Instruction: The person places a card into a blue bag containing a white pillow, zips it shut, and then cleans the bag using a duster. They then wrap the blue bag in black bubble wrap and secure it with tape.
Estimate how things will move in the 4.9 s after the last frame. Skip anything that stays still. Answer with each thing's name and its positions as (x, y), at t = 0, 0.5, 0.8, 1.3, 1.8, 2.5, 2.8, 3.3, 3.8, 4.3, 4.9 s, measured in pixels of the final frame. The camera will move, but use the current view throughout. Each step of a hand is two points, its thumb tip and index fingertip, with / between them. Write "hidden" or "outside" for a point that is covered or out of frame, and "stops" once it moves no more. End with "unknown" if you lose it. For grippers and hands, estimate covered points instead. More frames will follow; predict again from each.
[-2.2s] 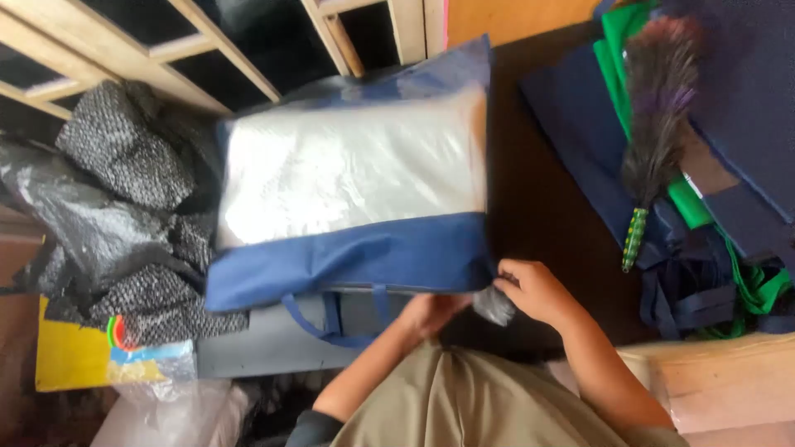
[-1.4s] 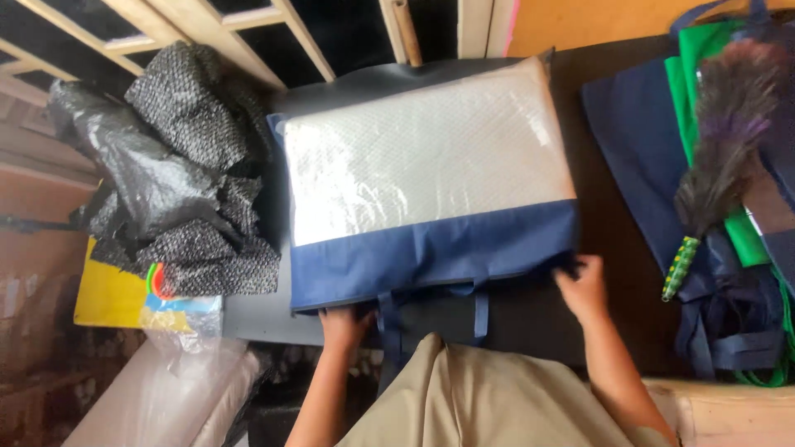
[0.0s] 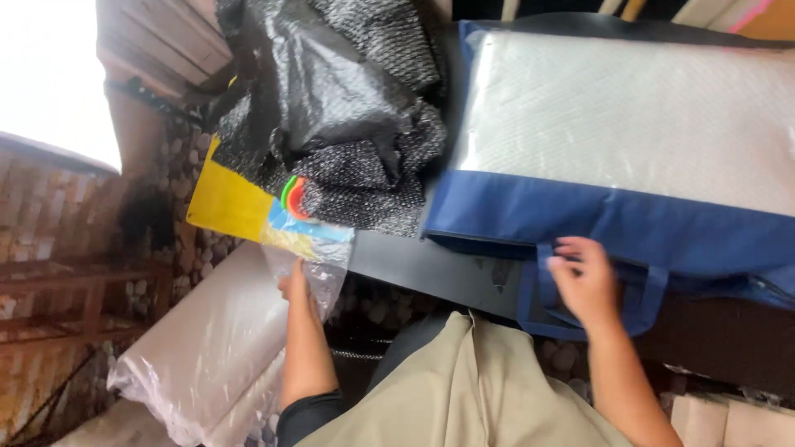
blue zip bag with white pillow: (627, 155) (627, 155) (627, 155) (627, 155) (627, 155) (627, 155) (627, 155) (576, 152) (595, 148) (606, 162) (608, 157)
blue and white product card: hidden hidden hidden hidden (312, 250) (234, 363) (305, 263) (670, 242) (631, 317) (613, 174) (623, 126)
clear plastic packet of blue cards: (306, 246) (296, 251) (295, 247) (316, 250) (312, 253) (311, 262) (342, 268) stops
left hand: (304, 255)/(289, 278) (276, 281)/(272, 281) (298, 268)/(300, 254) (324, 249)/(313, 250) (318, 257)/(321, 267) (214, 375)/(205, 385) (319, 297)/(313, 299) (547, 270)/(523, 246) (594, 224)/(608, 214) (556, 286)/(574, 275) (480, 277)/(502, 271)
right hand: (553, 262)/(564, 244) (354, 251)/(341, 237) (339, 251)/(343, 251) (358, 277)/(360, 271) (336, 263)/(338, 242) (363, 256)/(354, 240) (428, 296)/(413, 269) (693, 281)/(698, 284) (662, 339)/(668, 340) (616, 234)/(640, 230) (591, 190)/(609, 157)

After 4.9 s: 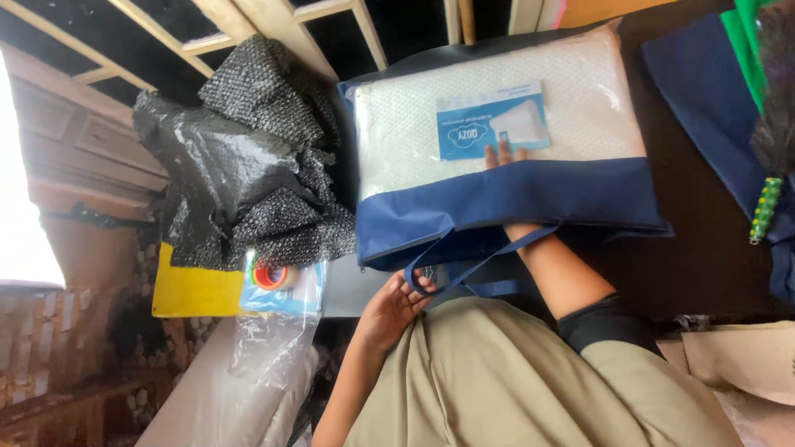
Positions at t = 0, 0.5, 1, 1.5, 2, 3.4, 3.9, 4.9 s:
blue zip bag with white pillow: (499, 149) (508, 147) (515, 150) (503, 151) (489, 156) (498, 151) stops
feather duster with green handle: (778, 124) (778, 124) (778, 124) (778, 124) (778, 124) (465, 162) (440, 166) (617, 85)
left hand: (395, 282)/(415, 271) (358, 256)/(357, 257) (369, 259)/(365, 265) (354, 253)/(352, 256) (350, 247)/(344, 250) (427, 248)/(385, 224) (422, 253)/(387, 225) (441, 250)/(454, 213)
right hand: (486, 180)/(488, 150) (393, 281)/(394, 266) (369, 268)/(376, 266) (419, 257)/(423, 257) (607, 241)/(606, 250) (550, 177)/(548, 164) (538, 189)/(537, 177) (635, 188)/(641, 174)

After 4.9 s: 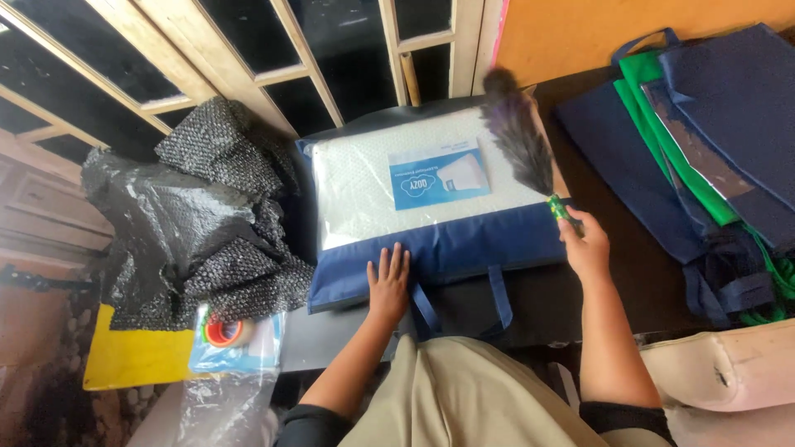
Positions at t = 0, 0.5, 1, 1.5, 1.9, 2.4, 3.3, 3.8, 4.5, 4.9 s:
blue zip bag with white pillow: (432, 199) (432, 199) (432, 199) (432, 199) (432, 199) (432, 199) (507, 246) (442, 203) (441, 199) (453, 202)
feather duster with green handle: (522, 139) (526, 138) (552, 125) (580, 141) (601, 144) (610, 162) (691, 164) (691, 164) (458, 149) (370, 164)
left hand: (397, 290)/(407, 254) (400, 286)/(411, 258) (399, 286)/(410, 259) (397, 286)/(409, 258) (396, 293)/(411, 260) (403, 291)/(418, 270) (382, 253)/(414, 238) (347, 248)/(320, 222) (344, 311)/(335, 314) (351, 314)/(336, 313)
right hand: (559, 223)/(563, 211) (565, 215)/(567, 203) (598, 211)/(598, 199) (625, 242)/(624, 229) (624, 235)/(626, 222) (630, 244)/(635, 234) (591, 286)/(650, 238) (571, 236)/(600, 219) (511, 240)/(509, 226) (469, 224)/(469, 207)

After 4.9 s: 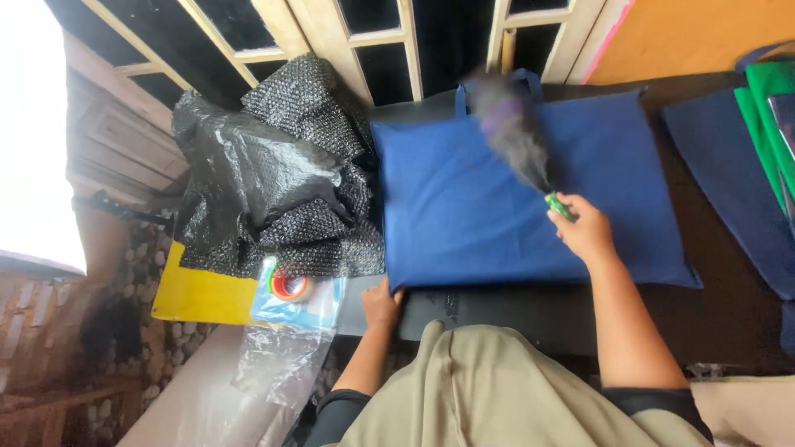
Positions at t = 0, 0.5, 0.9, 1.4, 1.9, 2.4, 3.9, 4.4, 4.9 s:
blue zip bag with white pillow: (528, 192) (527, 190) (524, 192) (524, 192) (524, 192) (524, 192) (533, 185) (545, 176) (781, 158)
feather duster with green handle: (514, 137) (488, 141) (524, 133) (636, 100) (626, 101) (593, 139) (744, 131) (770, 152) (770, 152)
left hand: (405, 289)/(390, 286) (406, 289)/(391, 288) (409, 256)/(382, 238) (464, 240)/(432, 214) (470, 235)/(430, 207) (468, 238)/(434, 210) (416, 244)/(382, 247) (414, 241)/(391, 249) (617, 229)/(578, 217)
right hand: (552, 217)/(554, 200) (523, 232)/(527, 219) (545, 227)/(548, 214) (619, 201)/(619, 186) (645, 198)/(646, 183) (649, 213)/(649, 206) (749, 238)/(754, 223) (646, 248)/(663, 245) outside

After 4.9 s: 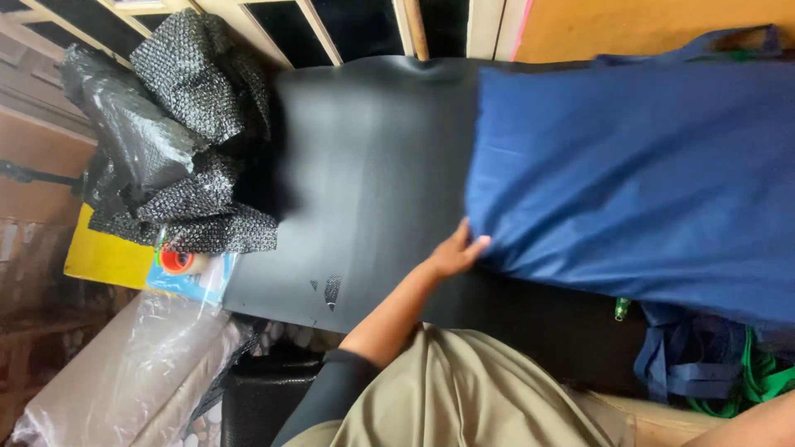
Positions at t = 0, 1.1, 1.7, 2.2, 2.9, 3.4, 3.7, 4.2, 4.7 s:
blue zip bag with white pillow: (646, 184) (532, 204) (532, 204) (561, 191) (590, 179) stops
black bubble wrap sheet: (171, 137) (171, 137) (171, 137) (157, 145) (194, 136) (280, 148) (256, 172) (271, 204) (299, 183)
left hand: (483, 237)/(464, 216) (192, 288)/(152, 266) (202, 249)/(181, 238) (152, 193)/(146, 192) (224, 239)/(202, 205) (195, 217)/(194, 205) (94, 203)/(96, 185) (202, 217)/(179, 197) (239, 199)/(217, 166)
right hand: (773, 278)/(776, 290) (397, 186)/(365, 158) (244, 190)/(217, 155) unknown

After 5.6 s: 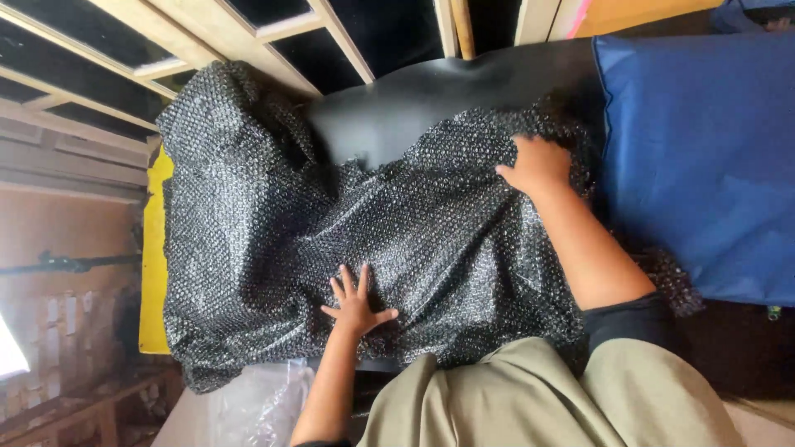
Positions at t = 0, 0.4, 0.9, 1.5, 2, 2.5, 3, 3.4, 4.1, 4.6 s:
blue zip bag with white pillow: (702, 161) (702, 161) outside outside (765, 190) (677, 198) (417, 237) (424, 240) (437, 230) (612, 202)
black bubble wrap sheet: (373, 236) (384, 214) (428, 242) (428, 242) (428, 242) (428, 242) (428, 242) (428, 242) (264, 281) hidden
left hand: (400, 314)/(363, 265) (387, 263)/(363, 229) (535, 301)/(534, 255) (631, 312)/(639, 270) (558, 265)/(531, 244) (496, 254)/(463, 233) (299, 307)/(290, 300) (298, 300)/(288, 293) (325, 292)/(308, 283) (466, 244)/(428, 234)
right hand: (490, 174)/(510, 149) (545, 139)/(561, 126) (751, 166)/(761, 198) outside unknown

